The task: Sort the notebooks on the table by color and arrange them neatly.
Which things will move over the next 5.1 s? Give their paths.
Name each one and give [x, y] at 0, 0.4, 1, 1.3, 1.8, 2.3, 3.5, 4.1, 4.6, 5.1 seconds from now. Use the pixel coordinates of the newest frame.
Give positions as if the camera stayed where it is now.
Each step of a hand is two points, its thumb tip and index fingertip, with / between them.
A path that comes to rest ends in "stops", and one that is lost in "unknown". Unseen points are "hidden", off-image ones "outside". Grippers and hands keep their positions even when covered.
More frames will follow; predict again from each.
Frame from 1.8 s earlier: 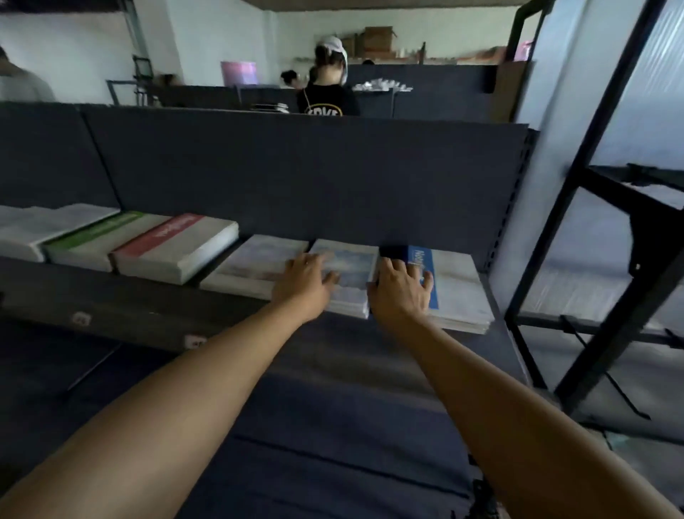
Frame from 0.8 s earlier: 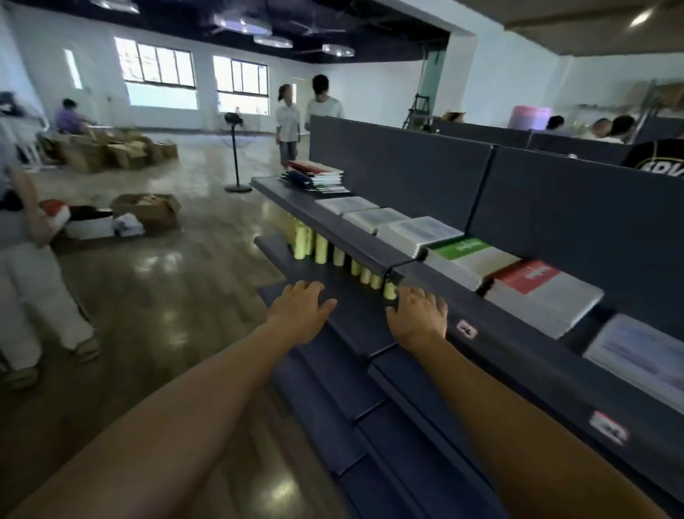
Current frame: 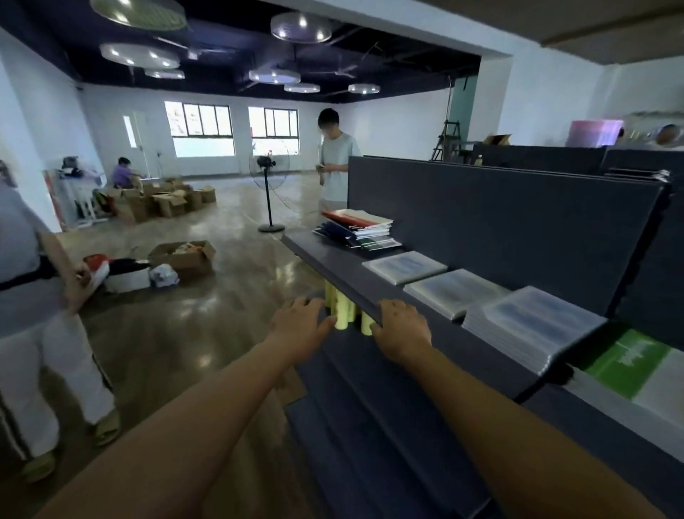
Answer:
bunch of red-and-cream notebooks: [357, 218] [357, 218] [357, 218] [357, 218] [350, 213] [350, 208] [517, 288] outside outside outside
left hand: [333, 316]/[321, 305] [321, 279]/[315, 271] [317, 245]/[315, 238] [333, 237]/[332, 230] [335, 233]/[335, 229] [338, 233]/[340, 229] [484, 336]/[507, 323] outside outside outside
right hand: [374, 323]/[380, 307] [359, 278]/[370, 267] [356, 240]/[367, 230] [360, 233]/[367, 216] [359, 231]/[361, 214] [366, 222]/[357, 204] [513, 369]/[524, 304] outside outside outside

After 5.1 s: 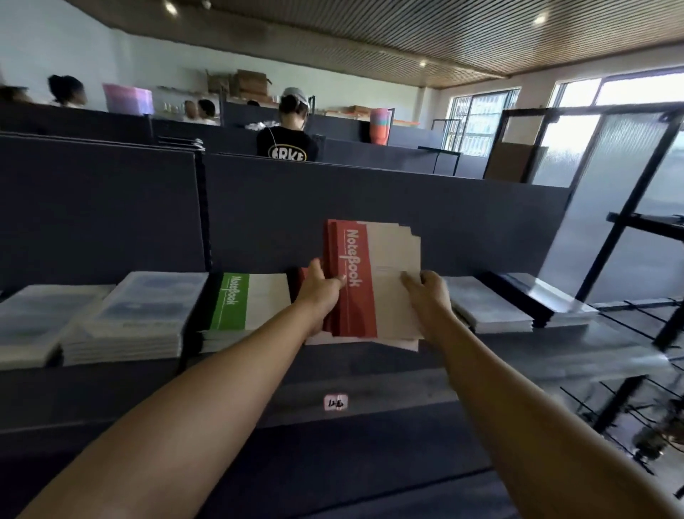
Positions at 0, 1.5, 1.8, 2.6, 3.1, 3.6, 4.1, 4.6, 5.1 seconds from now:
bunch of red-and-cream notebooks: [372, 280] [338, 294] [339, 295] [341, 282] stops
left hand: [342, 271]/[331, 261] [319, 287]/[309, 282] [321, 293]/[303, 281] [249, 309]/[229, 301] outside outside outside outside outside
right hand: [404, 270]/[406, 275] [363, 283]/[372, 287] [365, 301]/[365, 299] [298, 303]/[306, 287] [91, 374]/[117, 344] outside outside outside outside

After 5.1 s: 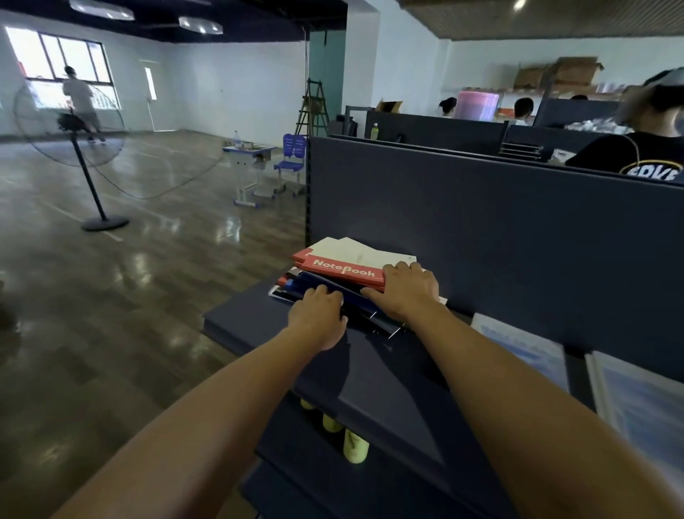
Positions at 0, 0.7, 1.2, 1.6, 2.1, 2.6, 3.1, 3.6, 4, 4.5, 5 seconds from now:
bunch of red-and-cream notebooks: [358, 260] [357, 255] [402, 272] [549, 316] outside hidden hidden hidden hidden hidden hidden
left hand: [347, 312]/[339, 298] [339, 304]/[335, 291] [371, 310]/[371, 295] [469, 345]/[467, 330] outside outside outside outside unknown
right hand: [363, 286]/[388, 269] [393, 277]/[386, 268] [427, 297]/[412, 264] [568, 361]/[554, 294] outside unknown

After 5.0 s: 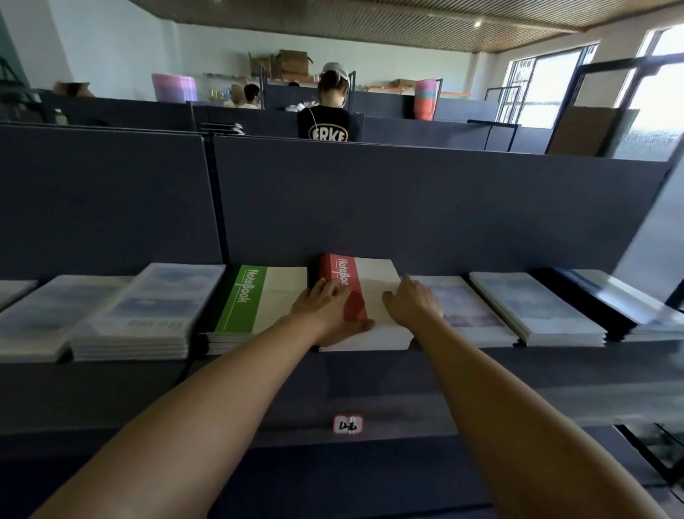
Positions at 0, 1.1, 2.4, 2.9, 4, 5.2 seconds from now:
bunch of red-and-cream notebooks: [366, 291] [331, 291] stops
bunch of red-and-cream notebooks: outside outside outside outside outside [3, 317]
left hand: [373, 321]/[351, 282] outside outside outside outside [36, 365]/[60, 345]
right hand: [389, 292]/[401, 281] outside/[16, 326] outside outside outside [86, 379]/[45, 318]

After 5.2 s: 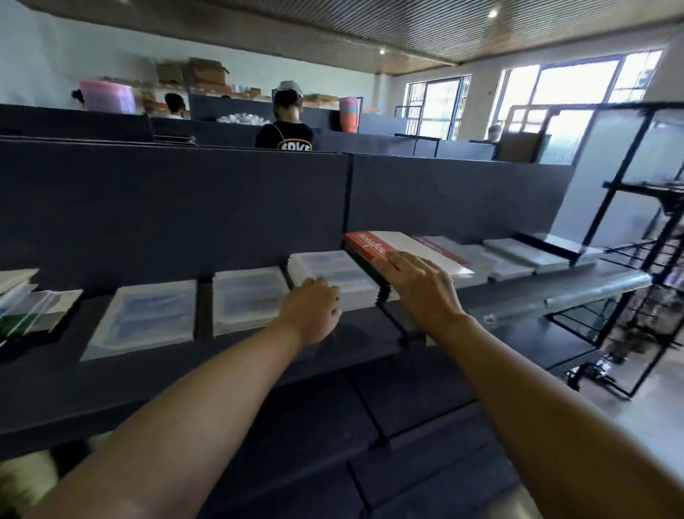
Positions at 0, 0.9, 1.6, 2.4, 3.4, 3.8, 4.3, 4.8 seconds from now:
bunch of red-and-cream notebooks: [404, 255] [473, 246] [472, 241] [463, 246] [458, 248] hidden hidden hidden
bunch of gray-and-cream notebooks: [13, 280] [13, 280] [13, 280] [13, 280] [13, 280] [13, 280] [13, 280] outside
left hand: [343, 304]/[337, 296] [425, 271]/[421, 265] [426, 256]/[421, 248] [450, 259]/[433, 250] [296, 309]/[267, 302] [117, 389]/[69, 381] outside outside
right hand: [401, 297]/[384, 263] [476, 284]/[464, 261] [436, 261]/[432, 250] [461, 254]/[463, 253] [317, 289]/[306, 279] [175, 342]/[172, 327] [38, 310]/[48, 300] outside

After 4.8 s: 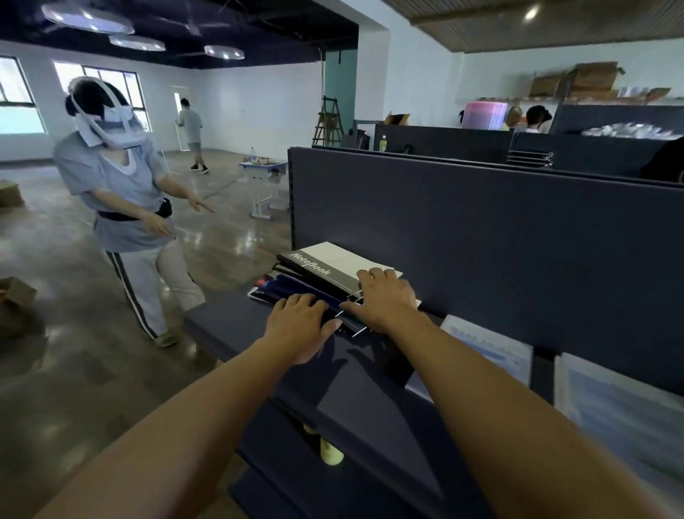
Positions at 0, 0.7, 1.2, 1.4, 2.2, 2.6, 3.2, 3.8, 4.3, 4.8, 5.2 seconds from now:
bunch of gray-and-cream notebooks: [340, 266] [332, 262] [399, 278] [467, 316] hidden hidden hidden outside [445, 467] [445, 423] [436, 414]
left hand: [339, 317]/[326, 303] [328, 300]/[321, 300] [386, 326]/[382, 322] [438, 356]/[432, 350] unknown
right hand: [341, 299]/[361, 273] [363, 279]/[354, 266] [427, 337]/[409, 301] [493, 381]/[471, 333] unknown

